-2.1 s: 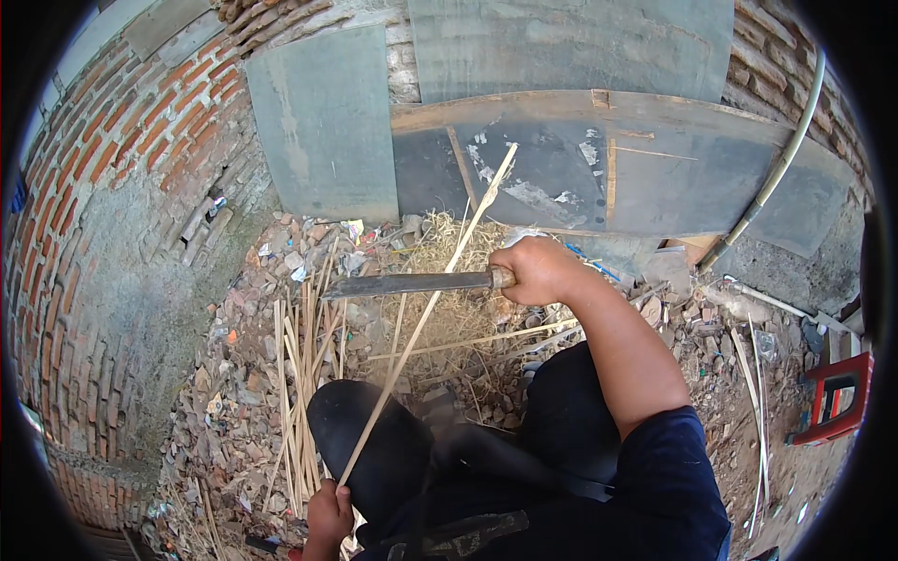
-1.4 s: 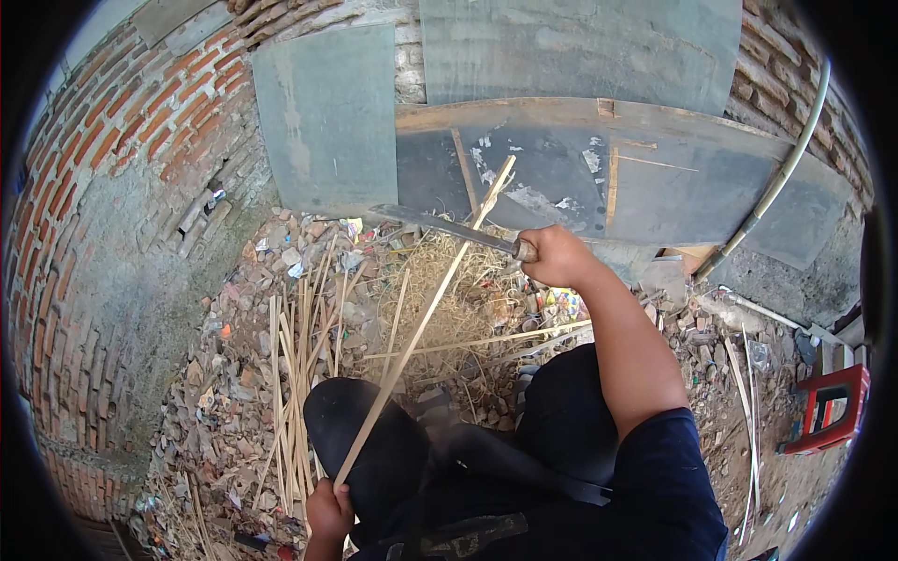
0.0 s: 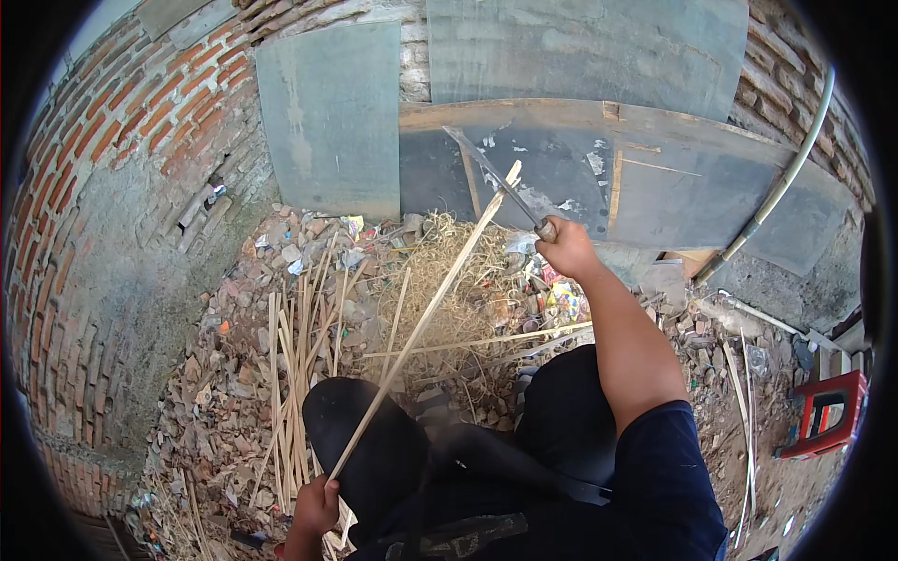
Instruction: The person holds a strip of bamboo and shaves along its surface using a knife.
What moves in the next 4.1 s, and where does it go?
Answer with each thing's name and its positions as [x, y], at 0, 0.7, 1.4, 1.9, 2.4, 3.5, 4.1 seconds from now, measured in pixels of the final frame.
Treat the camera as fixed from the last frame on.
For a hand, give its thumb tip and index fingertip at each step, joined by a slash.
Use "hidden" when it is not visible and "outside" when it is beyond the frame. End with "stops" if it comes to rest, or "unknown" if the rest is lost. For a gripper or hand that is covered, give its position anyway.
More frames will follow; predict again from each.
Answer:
long bamboo strip: [424, 321] [418, 312] [418, 313] [423, 308] [414, 310] [415, 322] [400, 318]
long knife with wooden handle: [500, 180] [456, 201] [422, 257] [442, 233] [480, 185] [454, 219] [392, 285]
right hand: [542, 244]/[541, 231] [520, 252]/[515, 238] [507, 269]/[499, 253] [513, 264]/[511, 249] [541, 245]/[539, 226] [513, 264]/[509, 250] [478, 301]/[473, 290]

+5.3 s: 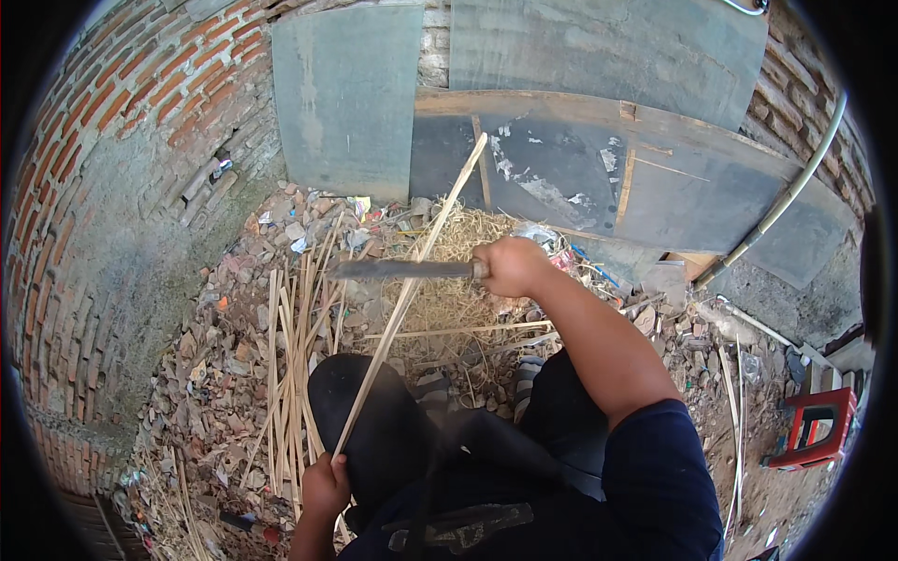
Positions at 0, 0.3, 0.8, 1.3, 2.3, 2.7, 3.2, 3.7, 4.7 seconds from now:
long bamboo strip: [406, 299] [405, 298] [417, 299] [423, 302] [425, 298] [428, 294] [425, 300] [429, 304] [432, 287]
long knife with wooden handle: [410, 269] [388, 307] [421, 259] [467, 207] [419, 277] [479, 188] [498, 185] [523, 171] [535, 146]
right hand: [490, 290]/[483, 278] [475, 301]/[469, 289] [498, 281]/[493, 269] [525, 252]/[524, 239] [505, 271]/[497, 260] [537, 245]/[537, 230] [544, 243]/[542, 229] [551, 233]/[554, 225] [562, 215]/[566, 207]

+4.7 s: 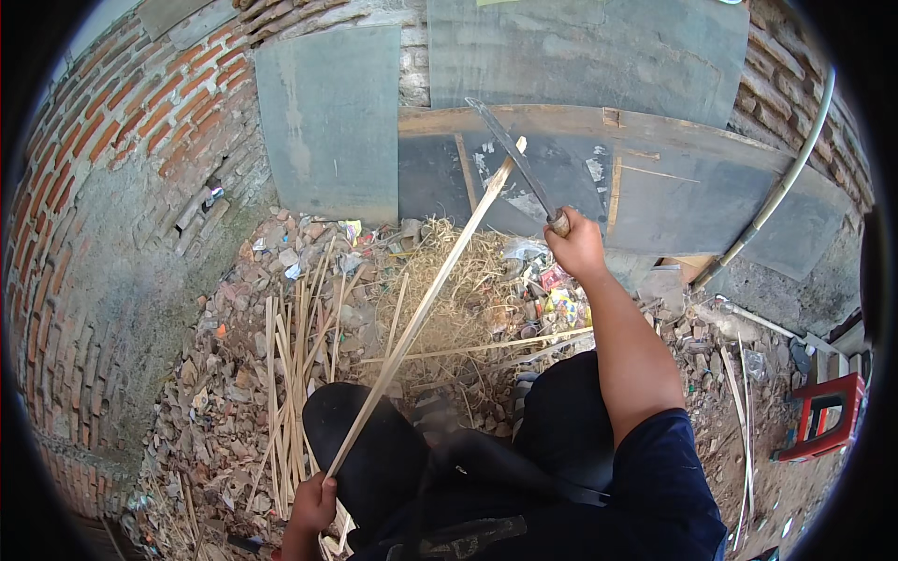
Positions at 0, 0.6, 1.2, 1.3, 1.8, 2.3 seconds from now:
long bamboo strip: [422, 310] [401, 305] [405, 308] [405, 310] [407, 341] [404, 343]
long knife with wooden handle: [518, 160] [532, 156] [528, 160] [528, 159] [541, 172] [524, 190]
right hand: [549, 230]/[553, 221] [574, 223]/[579, 211] [576, 226]/[579, 213] [577, 224]/[582, 212] [597, 227]/[600, 219] [589, 236]/[595, 223]

